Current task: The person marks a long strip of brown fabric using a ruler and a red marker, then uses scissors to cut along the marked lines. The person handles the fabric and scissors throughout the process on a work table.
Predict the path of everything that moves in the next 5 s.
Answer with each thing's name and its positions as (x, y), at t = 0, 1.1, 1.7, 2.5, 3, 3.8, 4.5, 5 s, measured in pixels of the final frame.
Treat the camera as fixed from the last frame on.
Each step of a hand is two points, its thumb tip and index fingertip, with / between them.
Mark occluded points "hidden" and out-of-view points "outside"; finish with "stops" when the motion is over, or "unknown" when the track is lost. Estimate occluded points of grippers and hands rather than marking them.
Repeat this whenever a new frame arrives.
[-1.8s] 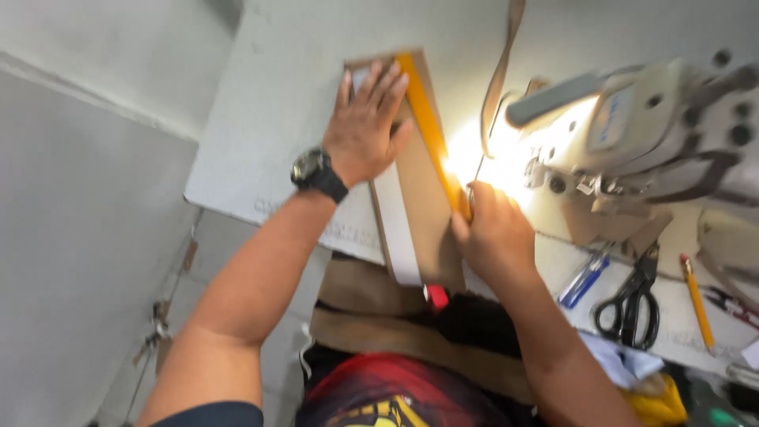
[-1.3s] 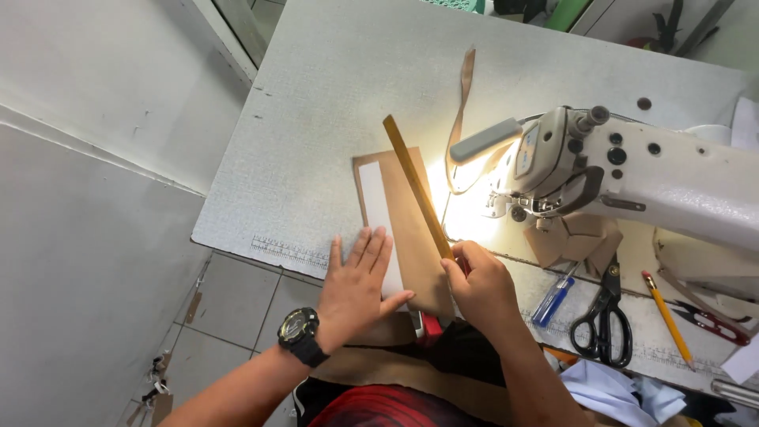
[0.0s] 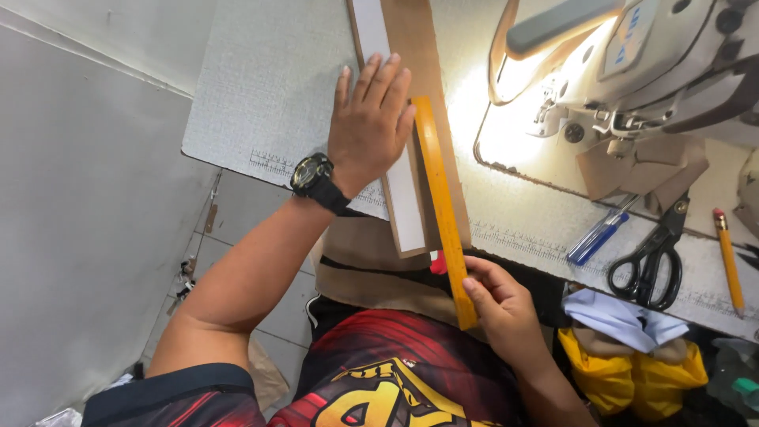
brown fabric strip with white band: (406, 89) (412, 125) (414, 125) (412, 126) (409, 126) (413, 122) (412, 112) (408, 119)
yellow ruler: (445, 213) (447, 164) (448, 163) (447, 163) (445, 163) (446, 171) (656, 270) (462, 186)
red marking chalk: hidden hidden (504, 287) (469, 113) (451, 86) (470, 292) (703, 415) (492, 310)
left hand: (412, 106)/(409, 72) (442, 164)/(437, 118) (447, 172)/(438, 117) (447, 174)/(439, 114) (448, 172)/(436, 111) (446, 180)/(437, 123) (413, 186)/(405, 144) (419, 149)/(409, 105)
right hand: (467, 281)/(455, 259) (462, 276)/(456, 279) (491, 287)/(485, 275) (469, 114)/(473, 120) (453, 73)/(474, 92) (461, 283)/(459, 293) (697, 394)/(693, 390) (491, 299)/(481, 304)

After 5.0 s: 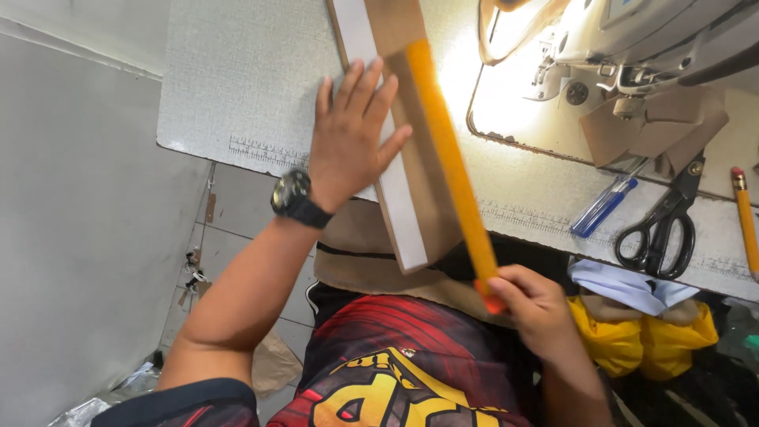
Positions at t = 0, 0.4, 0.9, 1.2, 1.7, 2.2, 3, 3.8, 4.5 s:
brown fabric strip with white band: (395, 95) (390, 77) (390, 78) (387, 76) (384, 74) (385, 79) (393, 87) (379, 80) (362, 10)
yellow ruler: (453, 166) (430, 131) (426, 118) (426, 118) (419, 117) (416, 119) (676, 263) (737, 156) (737, 156)
red marking chalk: (490, 298) (456, 264) (483, 237) (441, 62) (426, 33) (477, 261) (723, 401) (736, 225) (736, 225)
left hand: (409, 128)/(395, 79) (435, 152)/(417, 89) (430, 132)/(414, 69) (427, 133)/(415, 67) (430, 132)/(411, 66) (428, 136)/(410, 68) (408, 46)/outside (383, 239)/(397, 223) (420, 247)/(365, 198)
right hand: (493, 282)/(483, 287) (455, 247)/(451, 260) (501, 253)/(480, 233) (445, 74)/(454, 48) (440, 24)/(447, 39) (488, 272)/(472, 240) (723, 387)/(705, 372) unknown

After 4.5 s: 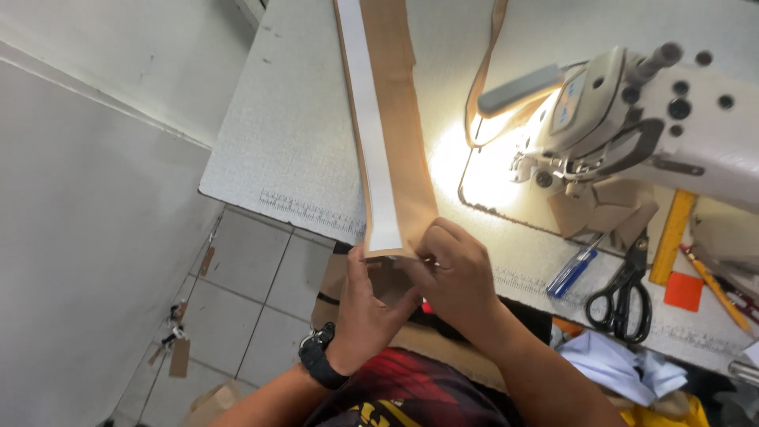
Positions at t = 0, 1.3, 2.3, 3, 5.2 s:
brown fabric strip with white band: (389, 107) hidden (373, 178) (399, 282) (416, 281)
left hand: (419, 288)/(376, 243) outside/(30, 254) (349, 167)/(355, 170) (262, 213)/(262, 222) unknown
right hand: (396, 251)/(425, 259) (461, 50)/(421, 21) (436, 294)/(454, 257) (536, 346)/(505, 331) (637, 347)/(666, 347)

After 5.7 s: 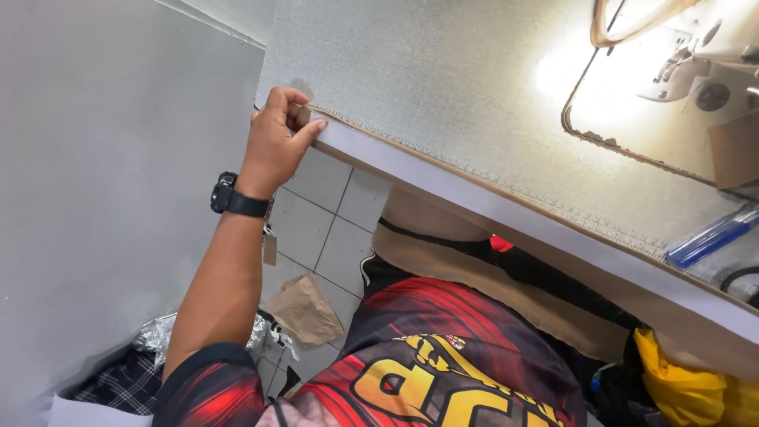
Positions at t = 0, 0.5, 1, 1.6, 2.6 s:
brown fabric strip with white band: (546, 237) (495, 229) (467, 91) (408, 67) hidden
left hand: (322, 125)/(304, 104) (241, 45)/(230, 26) (405, 61)/(427, 14) (419, 221)/(438, 212) unknown

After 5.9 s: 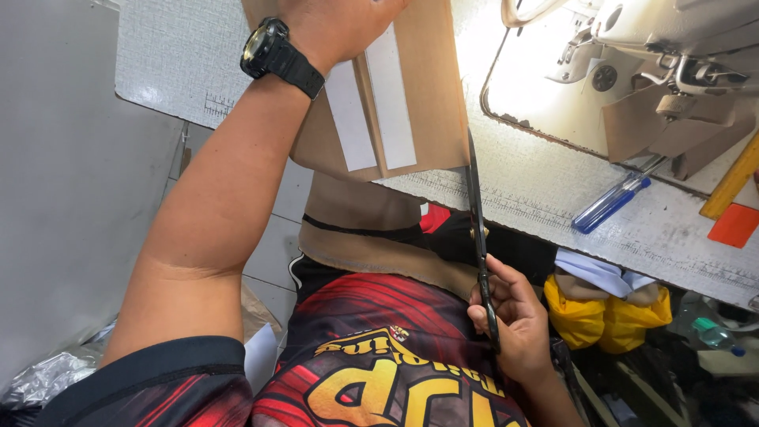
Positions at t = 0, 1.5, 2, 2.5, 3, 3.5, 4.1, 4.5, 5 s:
black scissors: (480, 243) (475, 239) (471, 229) (470, 223) (471, 218) (470, 213) stops
right hand: (473, 308)/(486, 258) (464, 304)/(481, 255) (459, 294)/(477, 246) (459, 287)/(476, 239) (460, 284)/(477, 237) (460, 280)/(477, 233) stops

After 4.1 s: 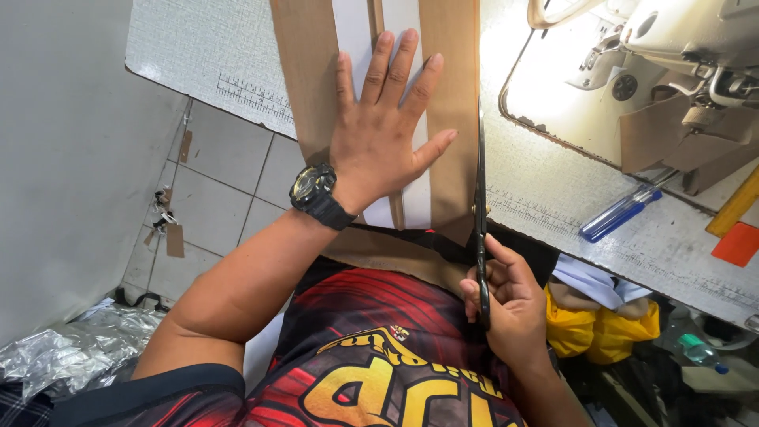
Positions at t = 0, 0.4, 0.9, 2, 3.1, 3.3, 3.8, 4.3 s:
black scissors: (482, 216) (483, 209) (483, 213) (479, 198) (479, 172) (481, 167) (480, 145) (479, 118)
left hand: (456, 132)/(440, 58) (457, 153)/(442, 81) (442, 71)/(432, 12) (444, 119)/(435, 60) (446, 155)/(438, 100) (446, 158)/(437, 105) (445, 168)/(436, 115) (444, 172)/(434, 120)
right hand: (466, 283)/(488, 237) (466, 274)/(486, 229) (469, 279)/(486, 233) (463, 264)/(481, 220) (459, 239)/(481, 198) (461, 233)/(482, 193) (459, 208)/(482, 170) (460, 181)/(483, 143)

